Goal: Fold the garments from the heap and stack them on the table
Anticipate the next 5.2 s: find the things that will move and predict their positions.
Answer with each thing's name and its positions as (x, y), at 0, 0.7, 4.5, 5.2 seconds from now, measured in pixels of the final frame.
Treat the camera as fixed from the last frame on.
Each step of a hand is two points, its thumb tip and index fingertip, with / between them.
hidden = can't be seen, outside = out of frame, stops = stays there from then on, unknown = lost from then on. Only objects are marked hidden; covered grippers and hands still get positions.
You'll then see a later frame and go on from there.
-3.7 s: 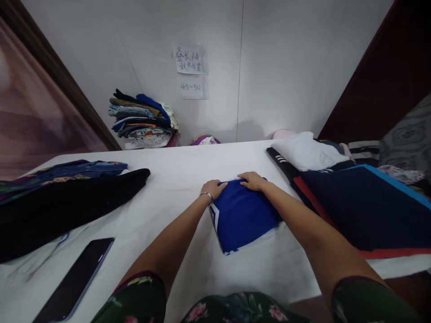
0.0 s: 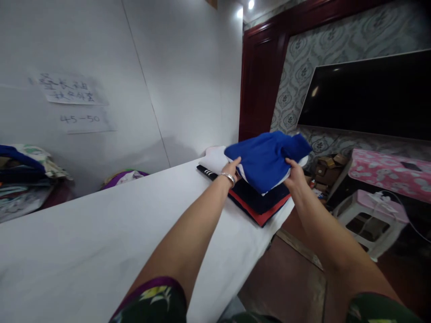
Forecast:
royal blue jacket with white stripes: (267, 160) (262, 175) hidden hidden
left hand: (241, 161)/(240, 160) (249, 175)/(245, 175) unknown
right hand: (283, 167)/(279, 165) (273, 181)/(270, 177) unknown

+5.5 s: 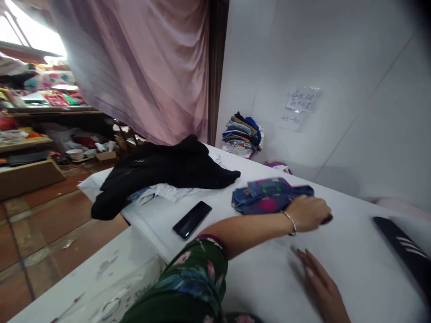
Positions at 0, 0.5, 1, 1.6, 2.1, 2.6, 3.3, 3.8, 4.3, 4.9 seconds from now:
patterned navy shirt with denim collar: (273, 196) (299, 242) (300, 258) (300, 262) (309, 268) (278, 251) (271, 260) (333, 194) (317, 200) (307, 205)
left hand: (323, 217)/(323, 218) outside (327, 220)/(323, 217) (312, 247)/(299, 246) (301, 248)/(303, 247) (265, 250)/(259, 228) (246, 240)/(245, 241) (283, 136)/(284, 137) unknown
right hand: (309, 269)/(303, 251) (348, 268)/(335, 268) (314, 289)/(304, 290) (318, 313)/(304, 289) (335, 292)/(317, 253) (274, 265)/(264, 241) (289, 231)/(287, 228) outside unknown

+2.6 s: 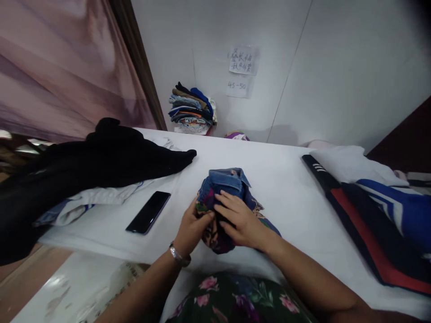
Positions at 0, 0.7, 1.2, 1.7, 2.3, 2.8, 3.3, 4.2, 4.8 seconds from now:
patterned navy shirt with denim collar: (228, 208) (228, 217) (252, 146) (251, 156) (250, 163) (244, 197) (242, 196) (238, 193) (236, 194)
left hand: (215, 213)/(210, 197) (199, 212)/(201, 213) (186, 94)/(190, 96) unknown
right hand: (226, 221)/(214, 205) (242, 189)/(241, 187) (355, 99)/(374, 78) unknown

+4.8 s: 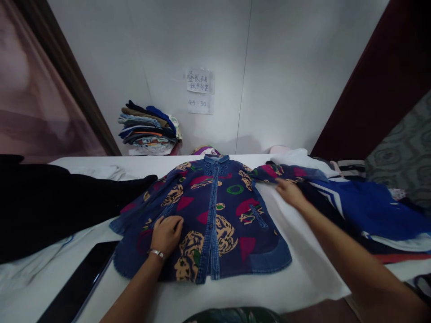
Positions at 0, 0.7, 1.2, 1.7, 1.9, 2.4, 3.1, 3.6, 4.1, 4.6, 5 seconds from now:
patterned navy shirt with denim collar: (210, 217) (214, 218) (213, 221) (217, 224) (216, 226) (219, 223) (219, 221) (220, 215) stops
left hand: (181, 221)/(184, 221) (150, 221)/(144, 221) (144, 222)/(140, 227) (142, 222)/(138, 231) (159, 197)/(154, 193) (143, 177)/(140, 175) (191, 187)/(188, 182) (191, 190)/(188, 193) (192, 191)/(188, 186) (184, 174)/(186, 173) (184, 172)/(180, 171)
right hand: (278, 186)/(275, 181) (268, 206)/(268, 207) (272, 226)/(274, 216) (280, 228)/(276, 223) (247, 219)/(243, 211) (215, 211)/(213, 201) (233, 181)/(231, 180) (240, 169)/(242, 168) (241, 167)/(243, 164) (223, 194)/(223, 185) (222, 201)/(222, 192)

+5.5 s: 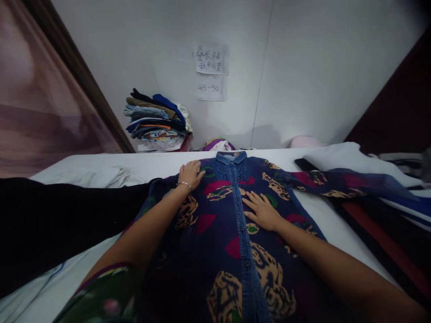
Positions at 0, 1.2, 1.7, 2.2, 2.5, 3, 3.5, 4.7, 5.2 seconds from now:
patterned navy shirt with denim collar: (240, 229) (239, 226) (240, 232) (237, 254) (232, 249) (251, 264) (236, 260) (222, 246) (221, 236)
right hand: (244, 214)/(241, 200) (358, 164)/(353, 164) (391, 156)/(381, 143) (272, 264)/(258, 229) (331, 274)/(318, 252) (359, 292)/(348, 256) outside (279, 211)/(279, 210) (255, 165)/(256, 162)

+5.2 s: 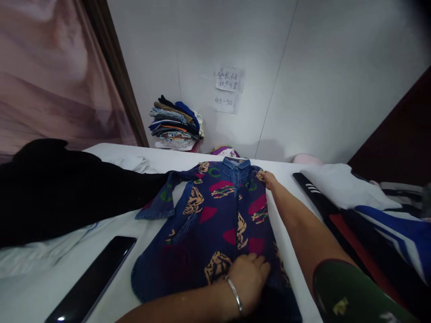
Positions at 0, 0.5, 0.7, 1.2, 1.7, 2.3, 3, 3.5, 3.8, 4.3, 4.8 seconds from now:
right hand: (256, 171)/(257, 169) (246, 167)/(250, 165) (251, 167)/(255, 162) (252, 169)/(255, 164) (247, 173)/(250, 167) (243, 174)/(247, 168) (241, 189)/(242, 185) (255, 278)/(253, 248) (265, 321)/(256, 283) (291, 285)/(279, 264) (293, 289)/(280, 272)

